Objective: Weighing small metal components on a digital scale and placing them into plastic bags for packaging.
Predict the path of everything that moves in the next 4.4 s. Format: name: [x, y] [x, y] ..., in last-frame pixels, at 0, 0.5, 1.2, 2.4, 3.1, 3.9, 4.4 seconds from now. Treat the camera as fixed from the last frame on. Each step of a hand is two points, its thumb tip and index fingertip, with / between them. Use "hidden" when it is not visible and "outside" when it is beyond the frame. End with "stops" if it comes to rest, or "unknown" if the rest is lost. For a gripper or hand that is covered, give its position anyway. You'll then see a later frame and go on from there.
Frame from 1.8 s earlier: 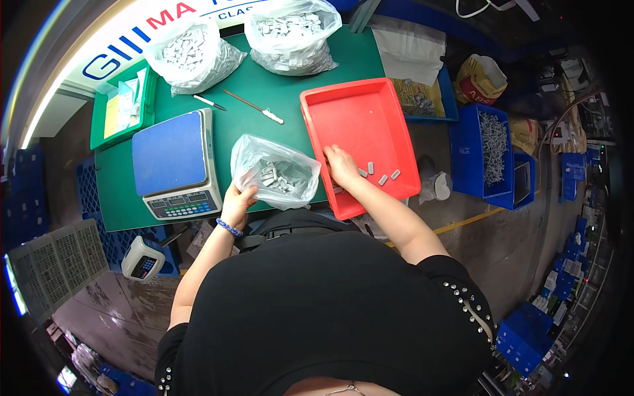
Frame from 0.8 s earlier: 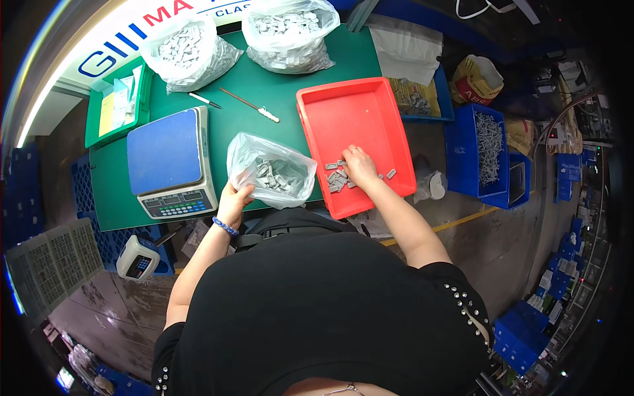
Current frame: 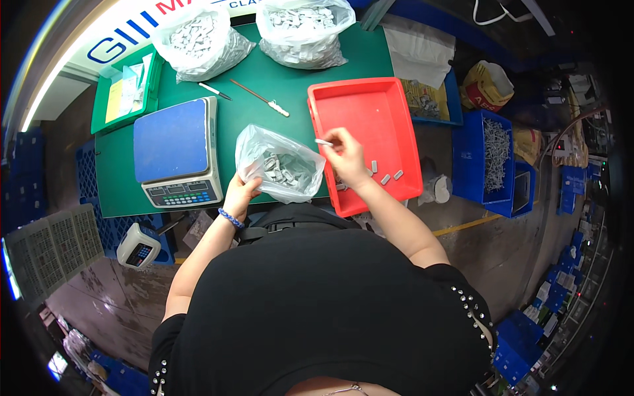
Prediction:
right hand: [327, 147]/[328, 142] [336, 166]/[335, 158] [338, 152]/[341, 147] [355, 166]/[355, 159] [347, 161]/[348, 153] [363, 172]/[374, 160] [356, 168]/[360, 160]

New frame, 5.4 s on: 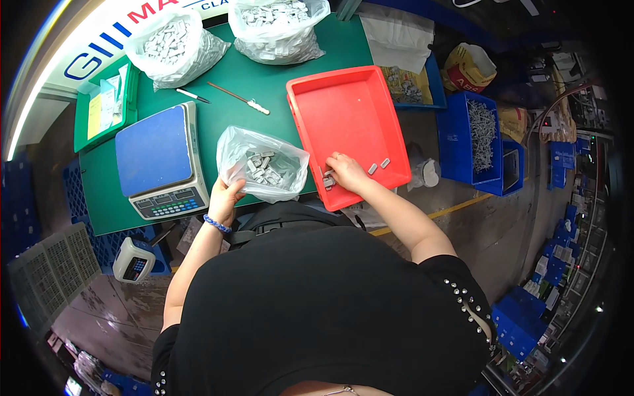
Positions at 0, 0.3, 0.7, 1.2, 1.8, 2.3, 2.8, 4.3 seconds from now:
bunch of small grey metal parts: hidden [340, 169] [333, 176] [282, 161] hidden hidden hidden hidden
small grey metal part: hidden hidden hidden hidden hidden [337, 174] [288, 150] hidden
right hand: [333, 171]/[333, 167] [343, 170]/[341, 164] [341, 179]/[340, 169] [290, 166]/[296, 153] [337, 182]/[332, 173] [346, 173]/[342, 166] [297, 159]/[299, 149] [293, 171]/[294, 157]

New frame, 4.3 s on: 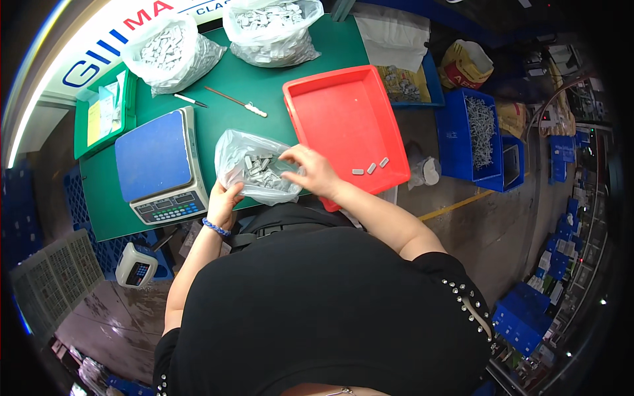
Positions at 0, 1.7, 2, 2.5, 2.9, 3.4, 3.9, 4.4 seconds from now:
translucent plastic bag with a few grey parts: hidden [262, 168] [263, 167] [264, 166] [260, 167] [256, 160] [256, 129] [239, 141]
small grey metal part: [383, 162] hidden hidden [361, 165] [270, 164] hidden hidden hidden
right hand: [292, 173]/[292, 159] [359, 175]/[370, 152] [364, 173]/[376, 151] [362, 167]/[365, 159] [284, 168]/[280, 154] [287, 141]/[289, 136] [301, 112]/[299, 100] [198, 245]/[192, 245]

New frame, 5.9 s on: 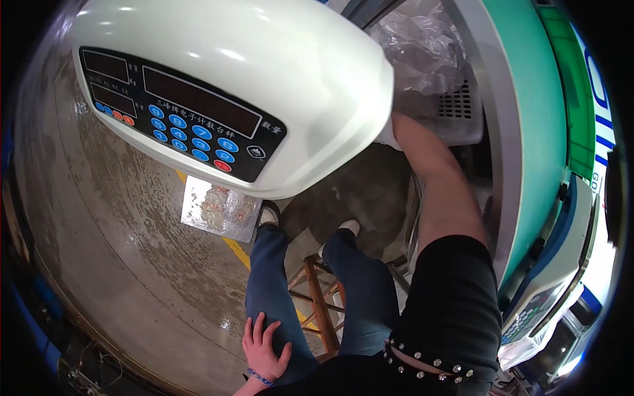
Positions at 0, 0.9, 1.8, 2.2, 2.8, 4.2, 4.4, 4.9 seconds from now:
left hand: [289, 347]/[277, 326] [283, 352]/[276, 332] [285, 348]/[278, 328] [289, 347]/[280, 328] [277, 342]/[270, 322] unknown
right hand: [375, 114]/[378, 111] outside/[345, 390] [390, 119]/[389, 113] [388, 119]/[390, 111] [398, 182]/[407, 183] outside/[513, 385] outside/[532, 378] unknown

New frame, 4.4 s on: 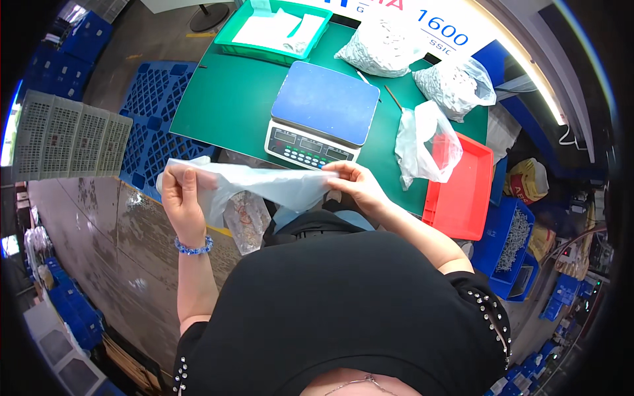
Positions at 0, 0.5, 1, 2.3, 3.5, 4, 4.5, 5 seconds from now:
empty white plastic bag: [250, 188] [289, 131] [325, 117] [347, 40] [334, 105] stops
left hand: [186, 169]/[193, 174] [225, 119]/[225, 98] [298, 117]/[304, 112] [291, 46]/[297, 38] [273, 112]/[276, 103] [255, 137]/[258, 131] [264, 143]/[269, 143] [265, 142]/[270, 144]
right hand: [331, 182]/[326, 166] [365, 139]/[366, 119] [374, 101]/[386, 79] [396, 69]/[398, 58] [373, 122]/[366, 123] [372, 122]/[369, 124] [372, 133]/[366, 139] [372, 134]/[366, 142]

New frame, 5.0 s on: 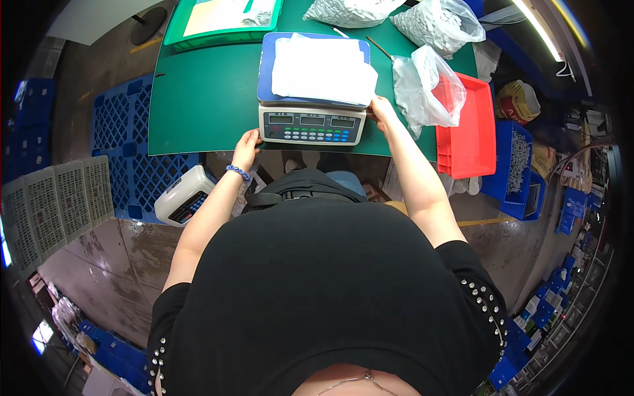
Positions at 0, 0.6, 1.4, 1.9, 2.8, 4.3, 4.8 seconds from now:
left hand: [256, 131]/[260, 130] [256, 129]/[260, 129] [294, 132]/[255, 112] unknown
right hand: [367, 91]/[362, 100] [367, 92]/[361, 100] [403, 128]/[394, 133] stops

